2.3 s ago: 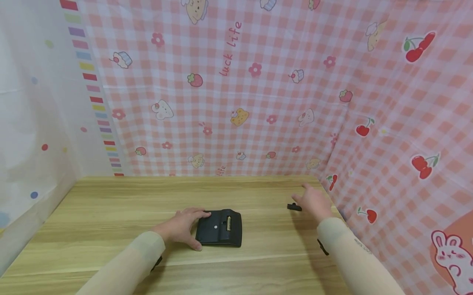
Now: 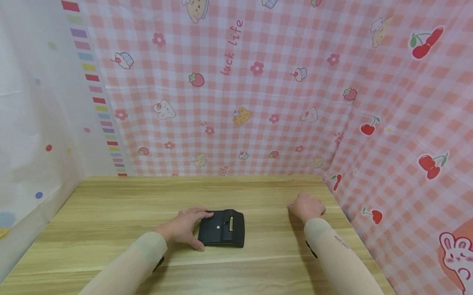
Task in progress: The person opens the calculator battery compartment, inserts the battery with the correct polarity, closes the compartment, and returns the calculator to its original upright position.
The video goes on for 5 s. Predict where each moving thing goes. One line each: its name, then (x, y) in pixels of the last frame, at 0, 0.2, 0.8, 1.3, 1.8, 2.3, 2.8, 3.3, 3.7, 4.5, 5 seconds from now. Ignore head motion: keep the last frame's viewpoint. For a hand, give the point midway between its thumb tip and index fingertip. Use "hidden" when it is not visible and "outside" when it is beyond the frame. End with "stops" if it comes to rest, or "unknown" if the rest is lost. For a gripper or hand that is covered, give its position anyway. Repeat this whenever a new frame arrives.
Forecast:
small black battery cover: hidden hidden hidden hidden (291, 200) (288, 198) (280, 198) (268, 204) (261, 211) (246, 218) (238, 221)
right hand: (291, 202) (291, 201) (293, 200) (293, 200) (286, 198) (280, 197) (274, 198) (264, 204) (258, 210) (245, 217) (235, 220)

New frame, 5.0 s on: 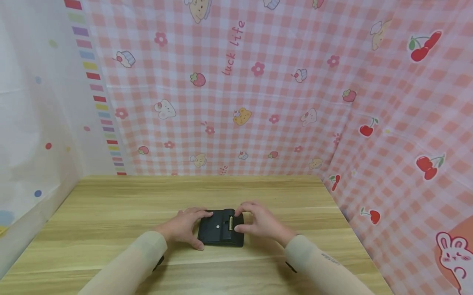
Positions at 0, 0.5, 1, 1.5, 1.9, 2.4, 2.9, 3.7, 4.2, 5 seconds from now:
right hand: (234, 219) (232, 221) (230, 220) (228, 222) (227, 222) (227, 223) (230, 219) (237, 214) (236, 214) (226, 223)

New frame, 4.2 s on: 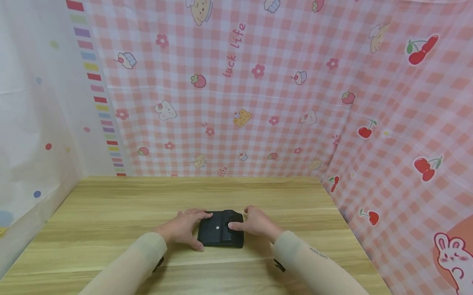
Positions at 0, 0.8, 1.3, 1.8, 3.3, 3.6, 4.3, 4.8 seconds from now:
small black battery cover: (231, 224) (230, 226) (229, 226) (230, 227) (236, 216) (239, 219) (236, 222) (232, 225)
right hand: (236, 215) (226, 223) (226, 225) (225, 228) (230, 216) (233, 218) (231, 222) (227, 222)

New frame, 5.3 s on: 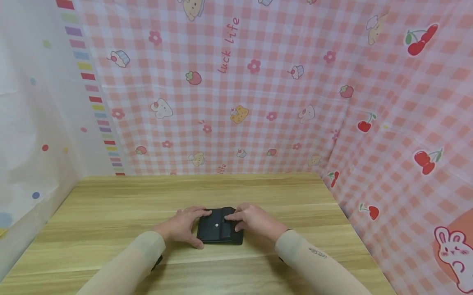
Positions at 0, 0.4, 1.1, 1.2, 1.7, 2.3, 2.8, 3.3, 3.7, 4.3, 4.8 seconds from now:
right hand: (229, 220) (237, 205) (232, 215) (232, 214) (233, 211) (231, 217) (231, 218) (231, 217) (234, 208) (230, 213) (231, 221)

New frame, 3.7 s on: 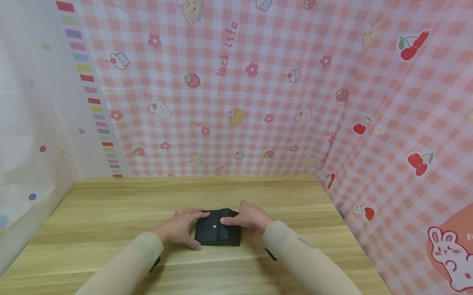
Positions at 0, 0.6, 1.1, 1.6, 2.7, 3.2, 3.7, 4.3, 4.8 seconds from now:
black desktop calculator: (218, 228) (218, 227) (218, 227) (218, 228) (218, 228) (219, 223) (220, 218) stops
small black battery cover: (228, 225) (227, 222) (227, 222) (227, 222) (226, 223) (229, 215) (230, 211) stops
right hand: (231, 210) (228, 214) (229, 222) (229, 223) (229, 223) (232, 218) stops

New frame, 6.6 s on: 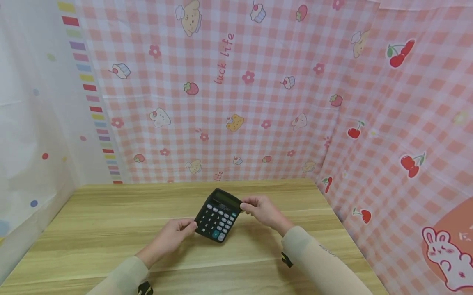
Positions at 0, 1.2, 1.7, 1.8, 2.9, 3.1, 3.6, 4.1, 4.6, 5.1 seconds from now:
black desktop calculator: (218, 216) (222, 222) (223, 223) (224, 224) (223, 219) (222, 216) (222, 213) stops

